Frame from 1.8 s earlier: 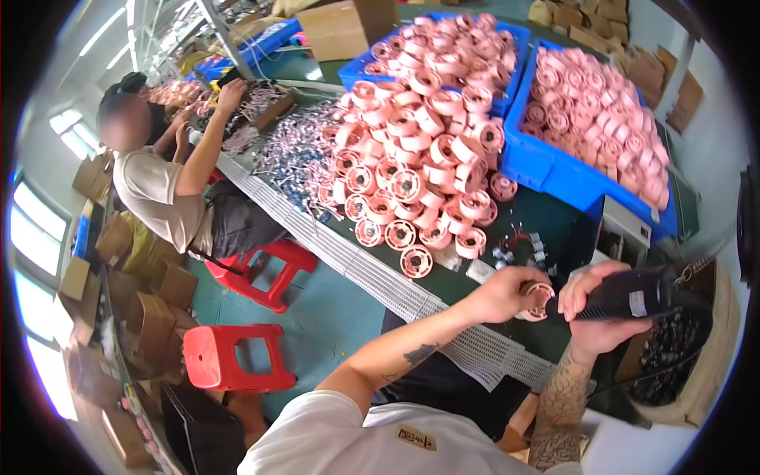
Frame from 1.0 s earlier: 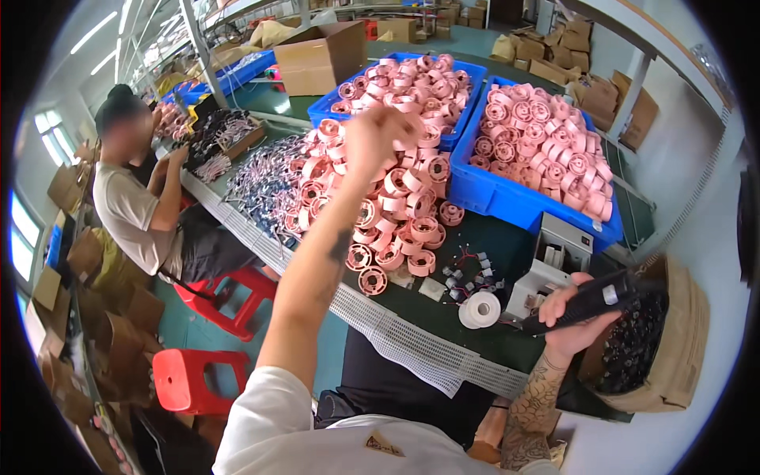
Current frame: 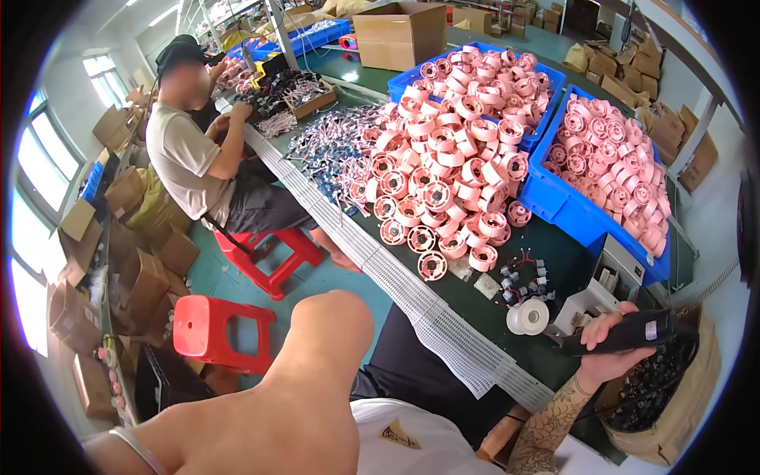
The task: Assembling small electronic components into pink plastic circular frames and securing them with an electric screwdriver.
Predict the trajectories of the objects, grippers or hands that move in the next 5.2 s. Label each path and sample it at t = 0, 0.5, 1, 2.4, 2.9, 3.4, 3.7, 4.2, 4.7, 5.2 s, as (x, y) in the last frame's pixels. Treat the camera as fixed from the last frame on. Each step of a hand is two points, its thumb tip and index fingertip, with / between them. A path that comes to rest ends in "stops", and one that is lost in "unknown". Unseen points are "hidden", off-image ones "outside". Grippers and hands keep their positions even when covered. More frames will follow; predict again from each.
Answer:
black electric screwdriver: (623, 332) (629, 336) (623, 333) (632, 329) (635, 327) (639, 328) (657, 348) (651, 339) (651, 340) (645, 336)
small motor with wires: hidden hidden hidden hidden (536, 261) (540, 293) (542, 312) (539, 313) (533, 314) (533, 313)
right hand: (654, 352)/(628, 297) (651, 356)/(627, 304) (647, 352)/(619, 304) (652, 353)/(621, 298) (653, 354)/(620, 297) (656, 355)/(624, 298) (666, 382)/(646, 311) (658, 377)/(640, 301) (660, 379)/(644, 302) (659, 374)/(634, 303)

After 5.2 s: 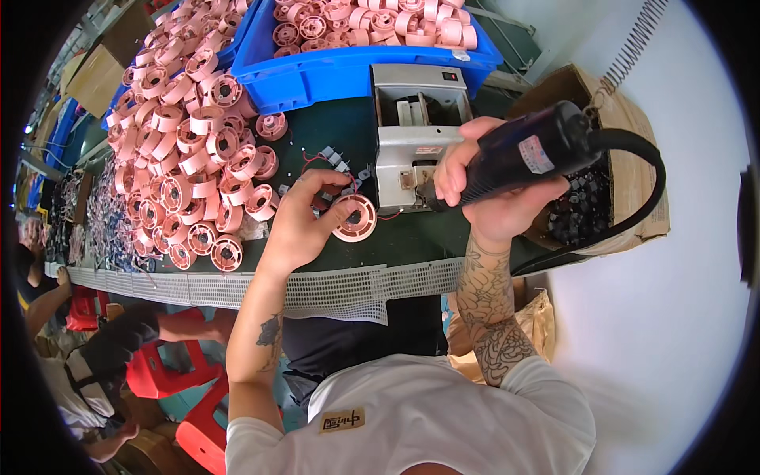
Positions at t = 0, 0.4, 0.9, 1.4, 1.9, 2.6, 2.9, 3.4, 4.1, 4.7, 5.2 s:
black electric screwdriver: (513, 154) (495, 155) (435, 158) (425, 145) (410, 170) (466, 152) (469, 142) (469, 146) (479, 145) (492, 146) (492, 141)
pink plastic circular frame: (353, 217) (355, 217) (357, 220) (348, 215) (359, 208) (119, 71) hidden hidden hidden hidden hidden
pink plastic circular frame: hidden hidden hidden hidden hidden hidden hidden hidden hidden (378, 206) (351, 217)
left hand: (352, 203)/(346, 191) (356, 209)/(348, 197) (357, 213)/(353, 202) (349, 209)/(345, 197) (364, 207)/(356, 194) (121, 61)/(107, 75) (145, 22)/(143, 24) (312, 25)/(306, 18) (321, 13)/(318, 6) (395, 234)/(365, 188) (361, 244)/(330, 196)
right hand: (578, 192)/(463, 123) (586, 196)/(404, 105) (529, 193)/(350, 143) (517, 178)/(334, 134) (495, 171)/(372, 125) (523, 157)/(424, 131) (523, 152)/(424, 124) (519, 144)/(434, 119) (536, 147)/(446, 107) (556, 155)/(458, 109) (548, 158)/(439, 117)

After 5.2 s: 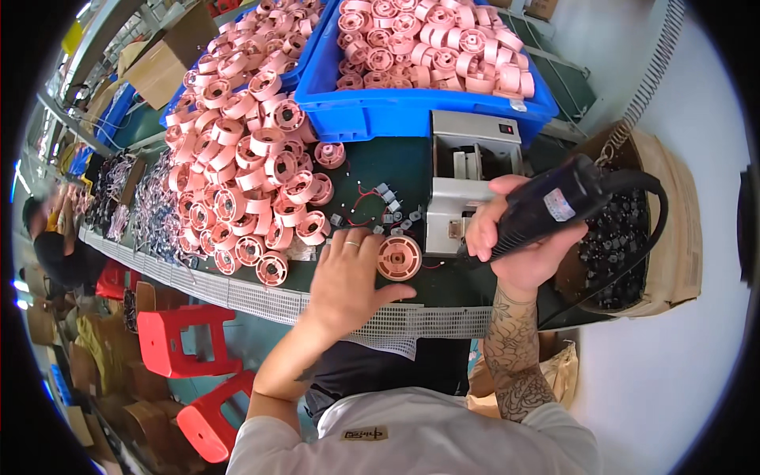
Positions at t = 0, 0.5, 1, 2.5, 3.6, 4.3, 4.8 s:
black electric screwdriver: (544, 208) (540, 205) (551, 207) (509, 219) (517, 218) (527, 220) (514, 217)
left hand: (402, 286)/(380, 235) (334, 217)/(342, 211) (403, 266)/(392, 244) (401, 255)/(401, 238) (394, 251)/(394, 241) (186, 58)/(186, 60) (365, 60)/(363, 61)
right hand: (595, 231)/(495, 177) (593, 232)/(490, 177) (603, 235)/(500, 173) (583, 267)/(421, 180) (591, 229)/(487, 167) (576, 237)/(476, 200) (560, 231)/(466, 199)

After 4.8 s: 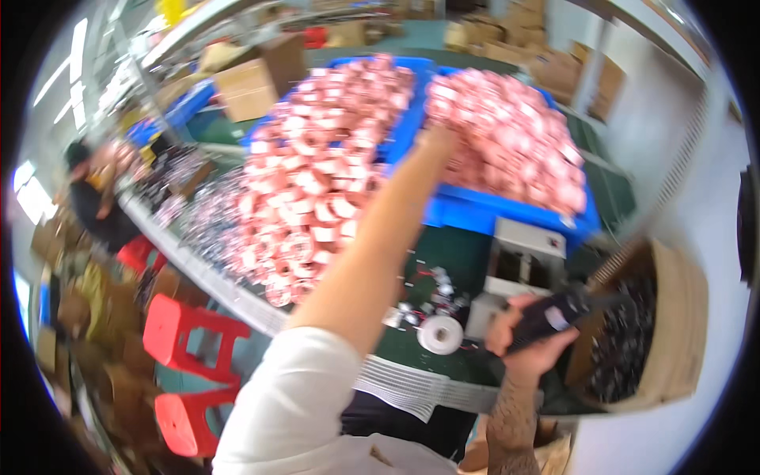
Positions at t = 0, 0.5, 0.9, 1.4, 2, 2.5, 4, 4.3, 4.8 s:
black electric screwdriver: (546, 318) (568, 319) (565, 320) (559, 309) (559, 317) (559, 315) (586, 330) (583, 326) (568, 325)
pink plastic circular frame: hidden (466, 270) (450, 334) stops
left hand: (448, 145)/(445, 144) (449, 287)/(471, 260) (444, 357)/(449, 344) (436, 283)/(442, 278) (449, 281)/(448, 269) (451, 256)/(444, 242) (450, 336)/(450, 326) (445, 324)/(442, 313) (444, 329)/(442, 322)
right hand: (579, 334)/(513, 298) (607, 336)/(549, 291) (604, 339)/(539, 292) (595, 327)/(528, 284) (595, 326)/(546, 282) (597, 326)/(547, 279) (614, 370)/(562, 291) (609, 360)/(555, 288) (609, 363)/(519, 279)

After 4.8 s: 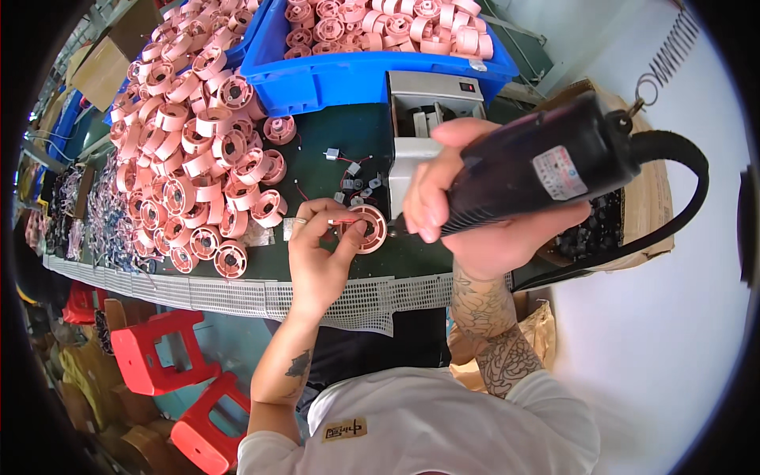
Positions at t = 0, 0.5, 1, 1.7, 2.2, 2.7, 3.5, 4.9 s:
black electric screwdriver: (528, 170) (480, 155) (477, 159) (482, 171) (510, 159) (461, 152) (496, 152) (517, 167)
pink plastic circular frame: (365, 229) (367, 230) (375, 225) (372, 228) (162, 39) hidden hidden hidden
left hand: (362, 225)/(356, 218) (361, 230)/(349, 212) (366, 225)/(356, 209) (370, 227)/(363, 214) (155, 45)/(156, 46) (337, 122)/(333, 123) (333, 242)/(319, 243) (334, 239)/(309, 208)
right hand: (602, 214)/(433, 121) (563, 205)/(376, 128) (572, 207)/(385, 125) (547, 184)/(433, 114) (555, 154)/(466, 127) (515, 144)/(383, 127) (549, 140)/(434, 141) (538, 214)/(477, 225)

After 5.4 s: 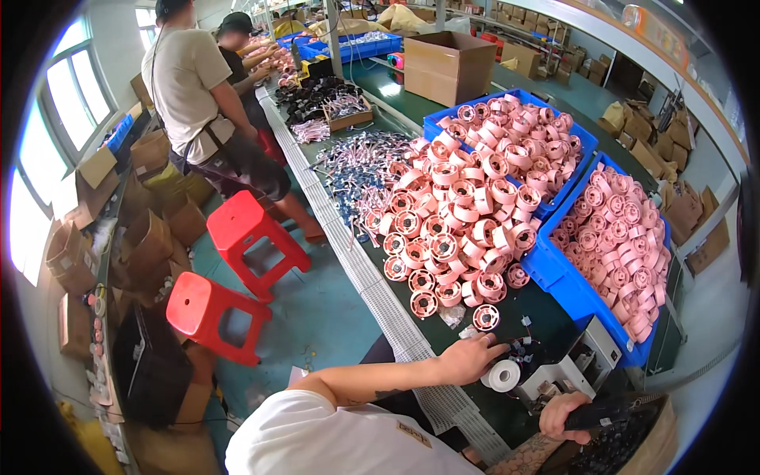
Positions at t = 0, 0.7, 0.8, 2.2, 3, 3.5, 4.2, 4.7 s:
black electric screwdriver: (597, 414) (591, 413) (592, 411) (641, 388) (644, 382) (646, 388) (658, 388) (657, 399)
left hand: (491, 365)/(504, 346) (493, 363)/(514, 340) (493, 363)/(515, 340) (498, 351)/(518, 332) (585, 285)/(581, 262) (583, 301)/(578, 279) (578, 275)/(579, 270) (599, 251)/(600, 243)
right hand: (585, 438)/(571, 402) (586, 431)/(575, 396) (588, 432)/(578, 395) (649, 418)/(648, 351) (653, 415)/(651, 344) (651, 412)/(653, 365) (654, 420)/(660, 365) (664, 433)/(657, 371)

